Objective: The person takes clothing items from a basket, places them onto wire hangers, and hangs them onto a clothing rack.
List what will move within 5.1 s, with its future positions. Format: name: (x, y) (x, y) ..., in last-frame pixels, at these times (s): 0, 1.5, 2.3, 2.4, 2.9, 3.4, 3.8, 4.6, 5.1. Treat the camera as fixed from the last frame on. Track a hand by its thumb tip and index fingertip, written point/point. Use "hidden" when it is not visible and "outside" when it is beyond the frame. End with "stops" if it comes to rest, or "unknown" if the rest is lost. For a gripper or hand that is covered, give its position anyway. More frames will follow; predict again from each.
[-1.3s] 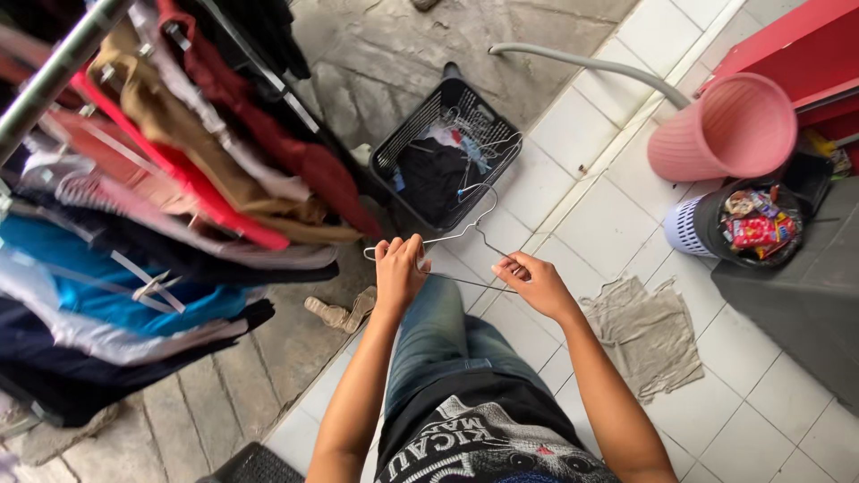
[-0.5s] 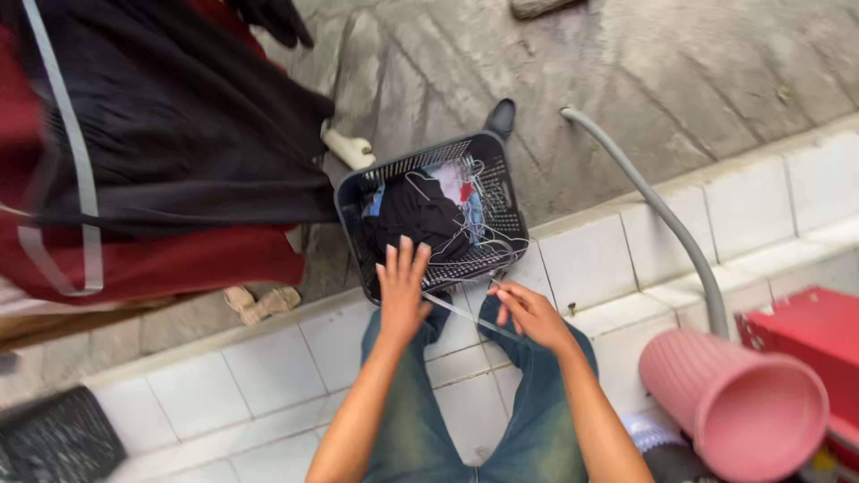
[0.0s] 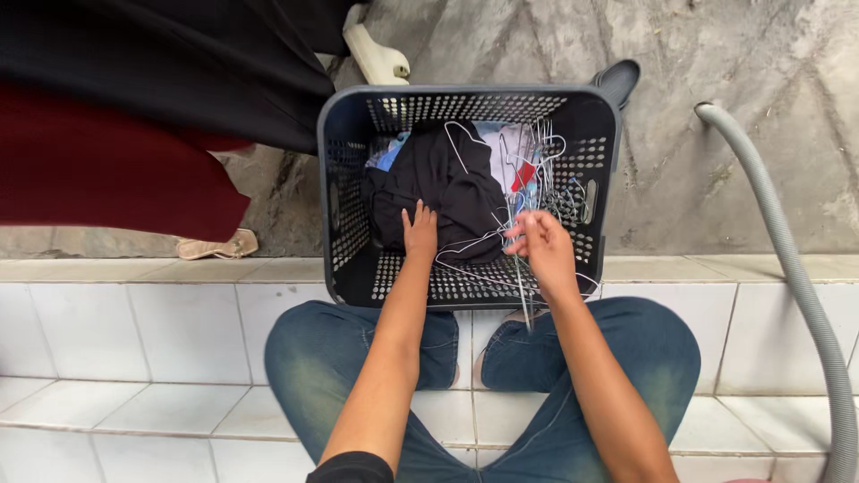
white wire hanger: (519, 268) (492, 442) stops
black garment: (432, 188) (432, 229) (400, 222) (399, 213) (474, 230) (425, 241) (415, 234) (431, 249) (408, 248)
left hand: (429, 233)/(433, 210) (367, 368)/(378, 337) (344, 362)/(367, 344) (336, 397)/(360, 355) (445, 336)/(441, 297) (412, 351)/(423, 340) (366, 331)/(297, 309) (408, 339)/(426, 330) (344, 335)/(307, 328)
right hand: (526, 224)/(514, 227) (469, 312)/(463, 275) (421, 345)/(418, 270) (426, 318)/(418, 278) (450, 339)/(436, 325) (438, 340)/(431, 317) (466, 310)/(446, 303) (428, 344)/(420, 327) (445, 315)/(435, 308)

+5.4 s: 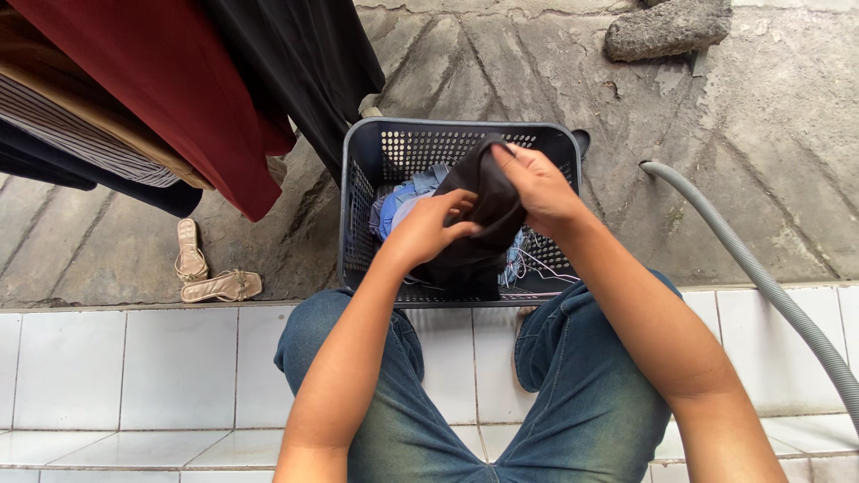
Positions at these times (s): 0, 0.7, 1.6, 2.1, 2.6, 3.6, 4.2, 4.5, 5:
black garment: (483, 215) (435, 228) (450, 211) (447, 215) (486, 186) (440, 198) (476, 194) (483, 195) (429, 199)
left hand: (476, 224)/(472, 197) (409, 145)/(421, 169) (413, 164)/(434, 164) (417, 151)/(436, 153) (490, 230)/(480, 160) (406, 156)/(422, 151) (461, 238)/(435, 170) (441, 184)/(442, 173) (392, 151)/(401, 157)
right hand: (496, 153)/(477, 161) (460, 232)/(456, 211) (491, 171)/(491, 165) (477, 224)/(473, 215) (567, 105)/(538, 115) (492, 210)/(487, 160) (506, 144)/(498, 139) (516, 133)/(541, 124) (481, 192)/(469, 182)

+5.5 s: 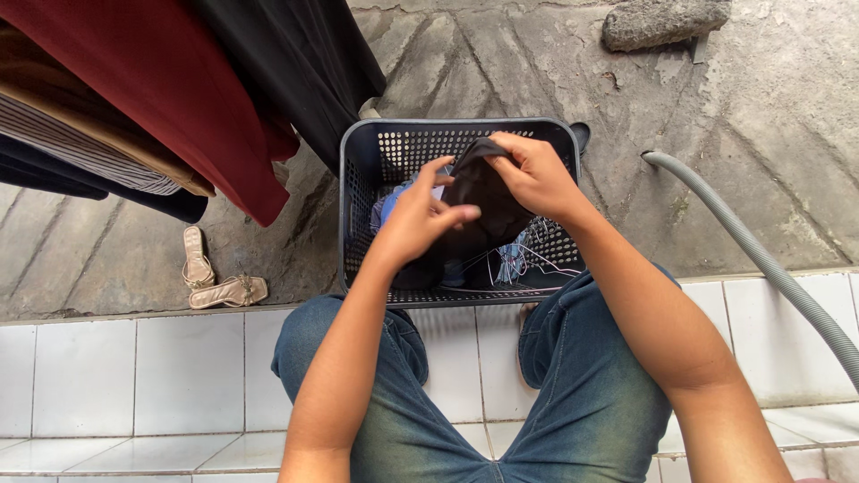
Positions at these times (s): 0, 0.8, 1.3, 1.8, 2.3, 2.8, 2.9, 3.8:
black garment: (481, 208) (475, 204) (436, 226) (468, 226) (476, 204) (432, 197) (426, 202) (447, 198)
left hand: (470, 213)/(449, 168) (426, 163)/(439, 180) (401, 163)/(418, 169) (458, 227)/(442, 200) (434, 171)/(453, 168) (397, 159)/(417, 152) (372, 151)/(393, 147) (408, 171)/(424, 167)
right hand: (486, 156)/(478, 156) (544, 99)/(533, 97) (453, 222)/(448, 198) (472, 163)/(458, 175) (503, 139)/(517, 132) (457, 222)/(452, 212) (471, 211)/(466, 202) (489, 156)/(495, 153)

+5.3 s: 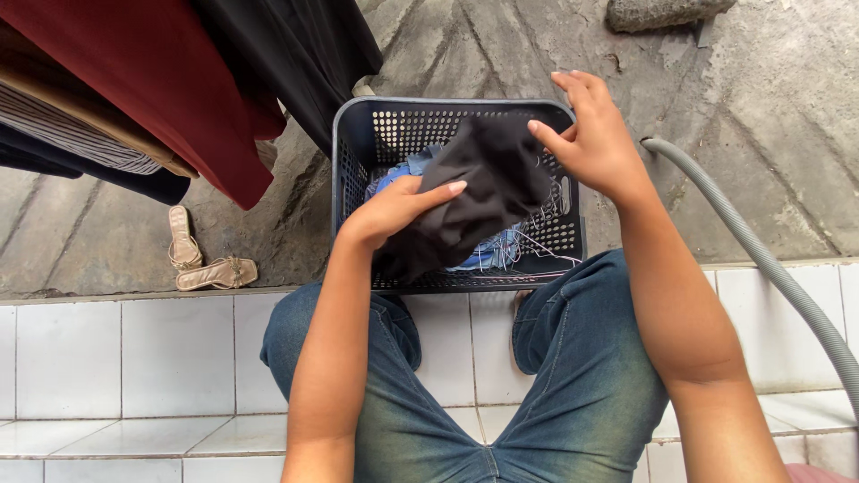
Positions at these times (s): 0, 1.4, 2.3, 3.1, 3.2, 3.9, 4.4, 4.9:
black garment: (472, 188) (442, 184) (450, 173) (412, 180) (419, 194) (453, 175) (458, 214) (467, 176)
left hand: (444, 192)/(442, 202) (442, 181)/(446, 144) (367, 143)/(375, 154) (368, 133)/(369, 94) (383, 139)/(345, 87) (440, 164)/(432, 184) (443, 145)/(436, 158) (443, 173)/(427, 185)
right hand: (532, 125)/(554, 73) (479, 121)/(463, 123) (560, 120)/(557, 109) (461, 243)/(453, 225) (458, 218)/(444, 210) (495, 149)/(495, 151) (470, 164)/(474, 163) (501, 127)/(510, 127)

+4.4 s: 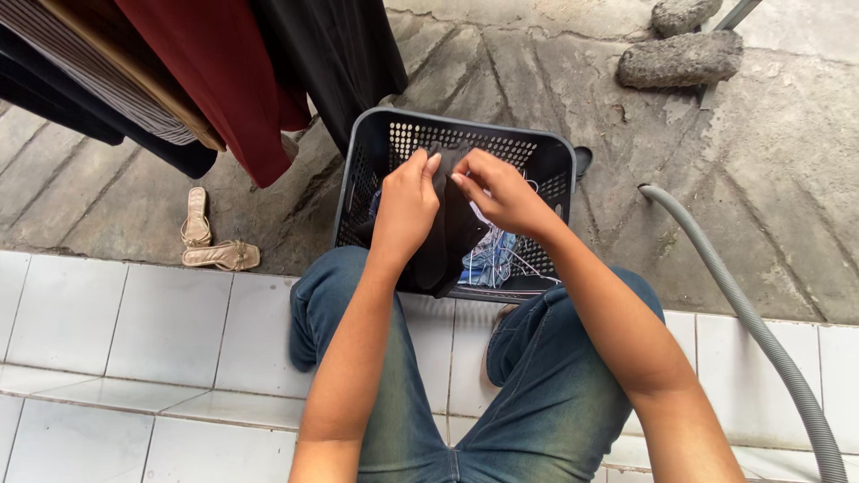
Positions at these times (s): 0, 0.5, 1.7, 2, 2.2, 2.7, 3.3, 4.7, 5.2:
black garment: (440, 225) (453, 190) (421, 212) (420, 214) (422, 229) stops
left hand: (431, 158)/(425, 170) (427, 184)/(412, 193) (409, 163)/(407, 162) (421, 177)/(427, 183) (423, 182)/(434, 185) (431, 210)/(422, 195) (428, 196)/(422, 189) (438, 222)/(433, 194) (426, 206)/(427, 206)
right hand: (457, 179)/(462, 180) (491, 150)/(500, 150) (466, 183)/(450, 168) (449, 199)/(442, 182) (449, 206)/(441, 189) (452, 213)/(438, 191) (442, 214)/(436, 194) (446, 215)/(443, 189) (452, 215)/(449, 204)

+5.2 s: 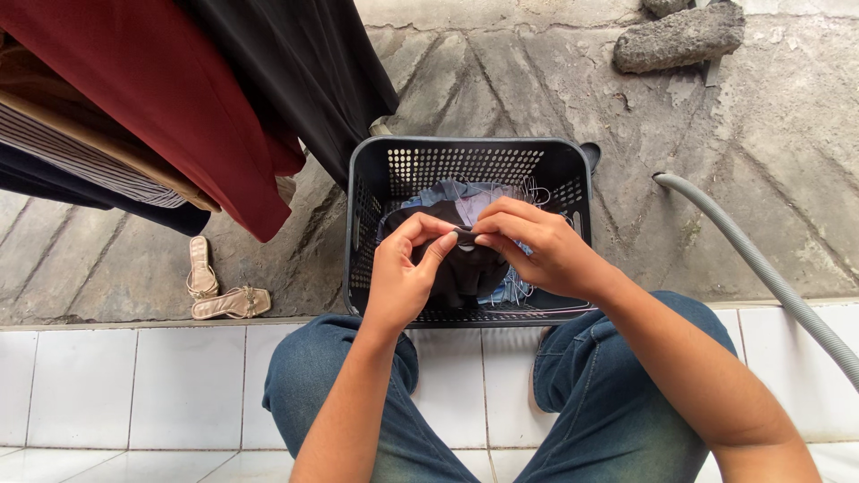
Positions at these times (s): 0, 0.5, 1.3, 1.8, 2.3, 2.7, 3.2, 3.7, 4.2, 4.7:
black garment: (456, 262) (461, 259) (444, 252) (431, 229) (423, 226) (424, 230) (431, 244) (447, 255) (445, 245) (418, 249)
metal hanger with blue clip: hidden hidden hidden hidden (504, 255) (506, 241) (461, 168) (493, 145) (487, 165) (477, 206)
left hand: (453, 237)/(453, 236) (452, 237)/(438, 217) (469, 312)/(471, 280) (371, 238)/(366, 206) (410, 265)/(397, 248) (416, 262)/(414, 246) (422, 239)/(431, 237) (390, 215)/(391, 204) (422, 246)/(424, 226) (366, 208)/(377, 199)
right hand: (482, 244)/(478, 234) (473, 241)/(476, 230) (476, 250)/(467, 241) (482, 192)/(467, 186) (496, 241)/(512, 236) (494, 208)/(500, 222) (457, 256)/(444, 212) (495, 225)/(498, 210) (507, 191)/(513, 175) (505, 223)/(516, 235)

